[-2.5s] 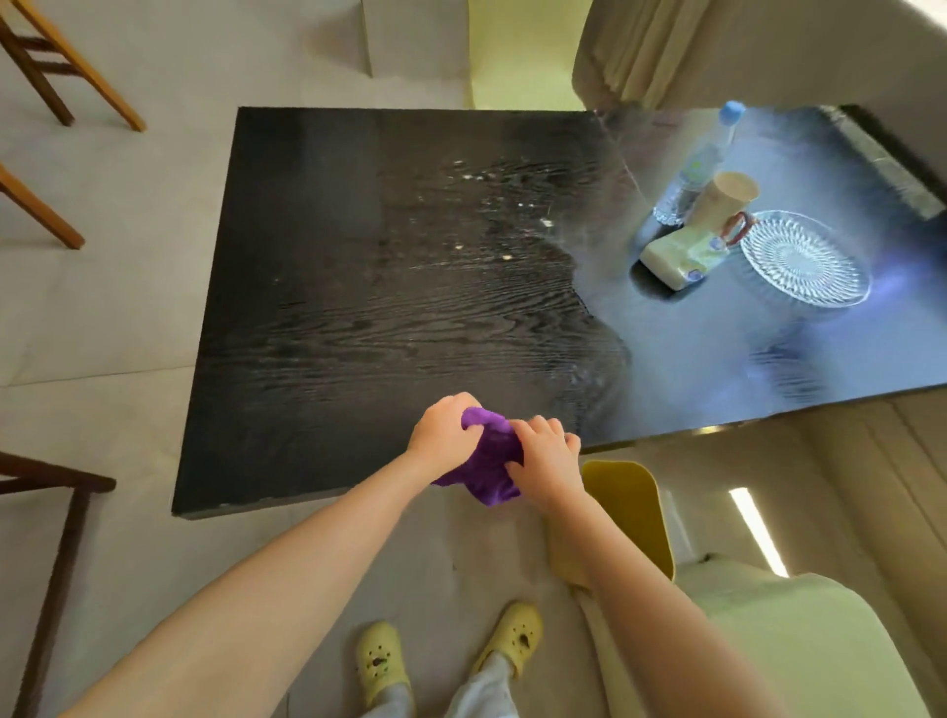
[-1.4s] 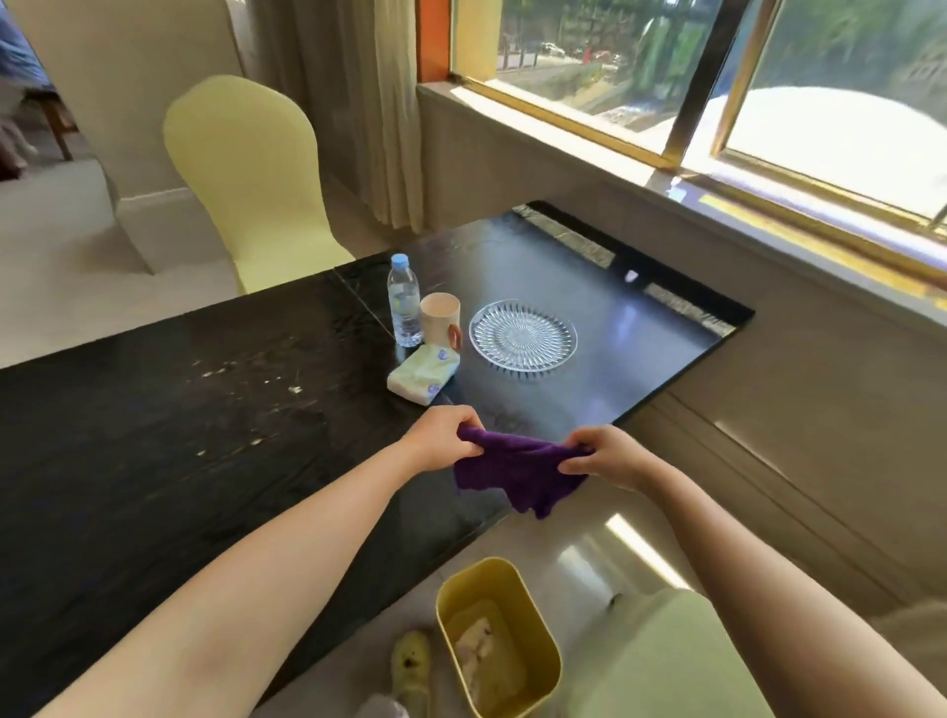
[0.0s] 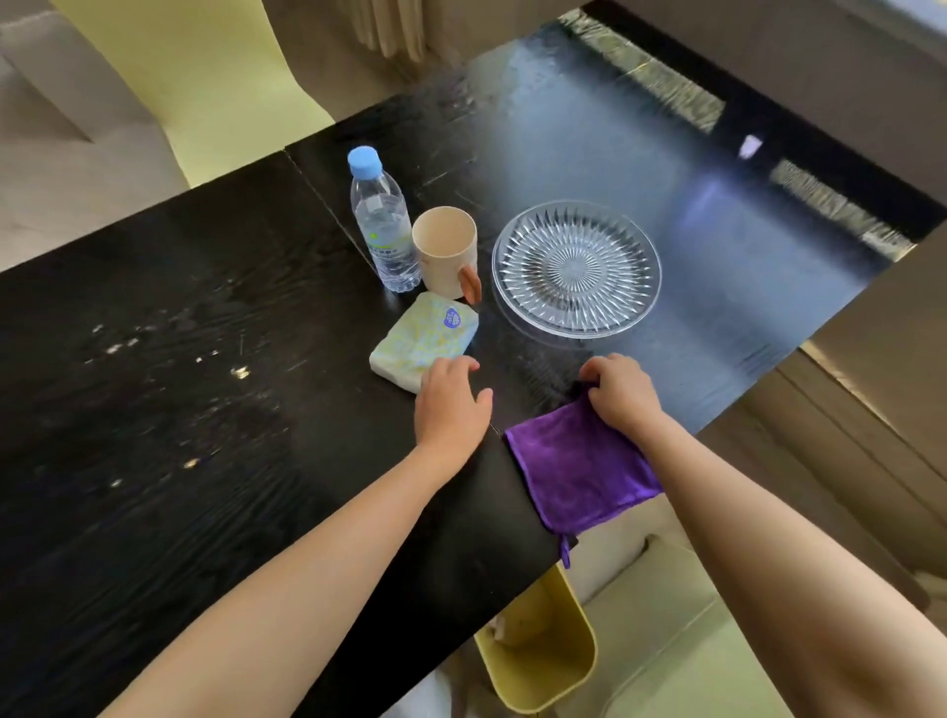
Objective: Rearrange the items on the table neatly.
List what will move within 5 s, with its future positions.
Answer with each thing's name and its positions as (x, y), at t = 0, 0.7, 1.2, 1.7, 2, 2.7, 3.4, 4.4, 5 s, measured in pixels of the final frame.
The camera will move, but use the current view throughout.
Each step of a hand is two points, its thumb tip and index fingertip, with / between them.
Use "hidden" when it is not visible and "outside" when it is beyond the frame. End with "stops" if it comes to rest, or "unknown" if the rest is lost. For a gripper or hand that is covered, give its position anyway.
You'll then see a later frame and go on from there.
green tissue pack: (422, 339) (415, 334) (317, 366) (169, 525) outside outside outside outside outside
beige mug with brown handle: (447, 252) (446, 250) (432, 277) (275, 401) (102, 506) outside outside outside outside
left hand: (486, 384)/(473, 359) (409, 363)/(394, 325) (319, 400)/(286, 363) (181, 577)/(126, 544) outside outside outside outside (334, 342)/(333, 332)
right hand: (601, 390)/(582, 376) (459, 275)/(465, 293) (454, 293)/(461, 316) (330, 411)/(346, 430) (163, 507)/(183, 516) outside outside (11, 463)/(89, 408) (471, 336)/(506, 334)

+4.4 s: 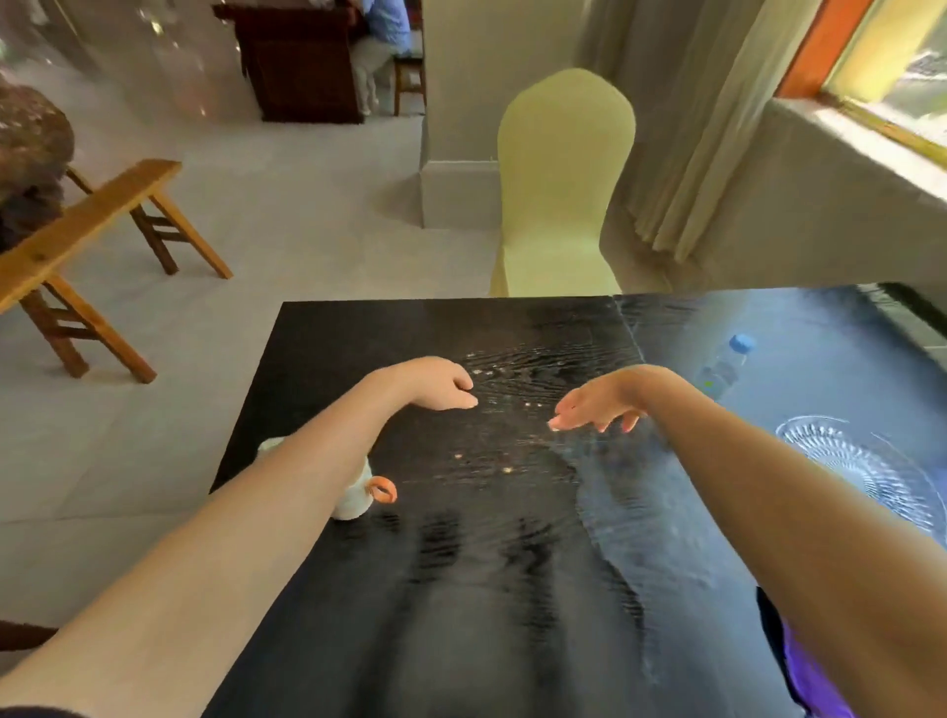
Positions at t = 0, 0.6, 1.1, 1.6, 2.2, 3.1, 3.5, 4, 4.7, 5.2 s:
water bottle with blue cap: (721, 372) (721, 372) (721, 372) (719, 381) (728, 405) (640, 383) (487, 349) (376, 360) (354, 373) (349, 387)
clear patterned glass plate: (866, 471) (866, 471) (866, 471) (859, 480) (796, 481) (715, 436) (572, 443) (495, 470) (482, 471) (482, 471)
left hand: (476, 396)/(471, 385) (728, 446)/(705, 438) (736, 412)/(692, 365) (737, 393)/(709, 353) (747, 416)/(717, 374) (663, 386)/(625, 349) (510, 352)/(467, 316) (397, 363)/(354, 330) (370, 378)/(336, 342) (363, 393)/(329, 348)
right hand: (549, 422)/(556, 410) (833, 491)/(843, 504) (842, 523)/(847, 517) (818, 540)/(810, 528) (810, 553)/(844, 548) (775, 476)/(770, 465) (626, 472)/(621, 460) (552, 498)/(543, 493) (455, 448)/(473, 419) (336, 404)/(352, 375)

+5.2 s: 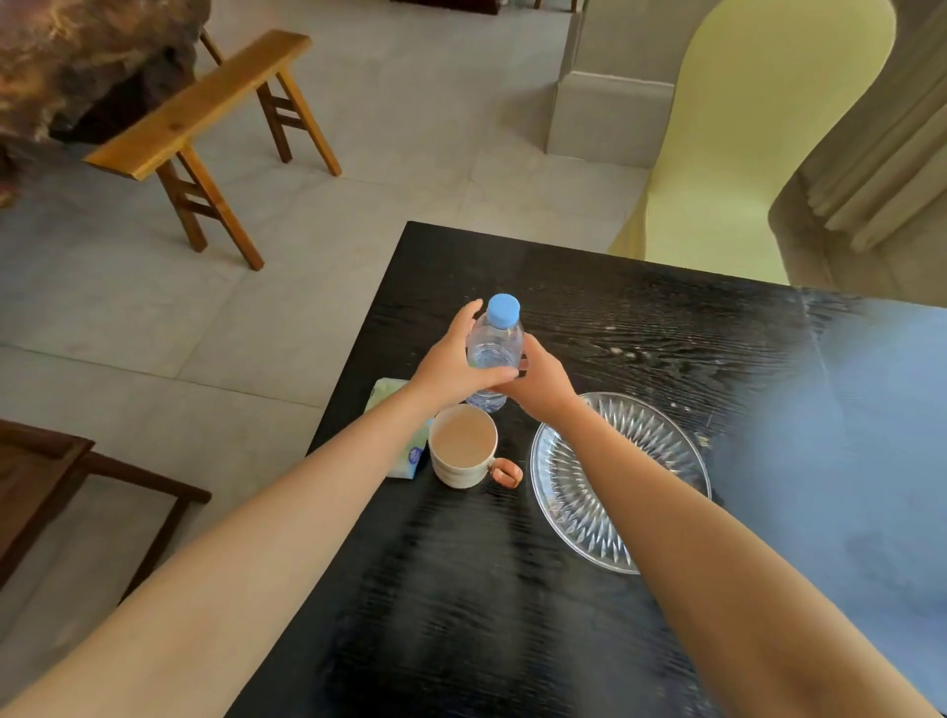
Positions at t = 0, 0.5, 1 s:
beige mug with brown handle: (463, 446) (474, 446) (483, 449)
left hand: (515, 367)/(481, 300) (492, 460)/(456, 387) (505, 464)/(466, 392)
right hand: (478, 370)/(497, 336) (472, 392)/(496, 353) (490, 404)/(530, 359)

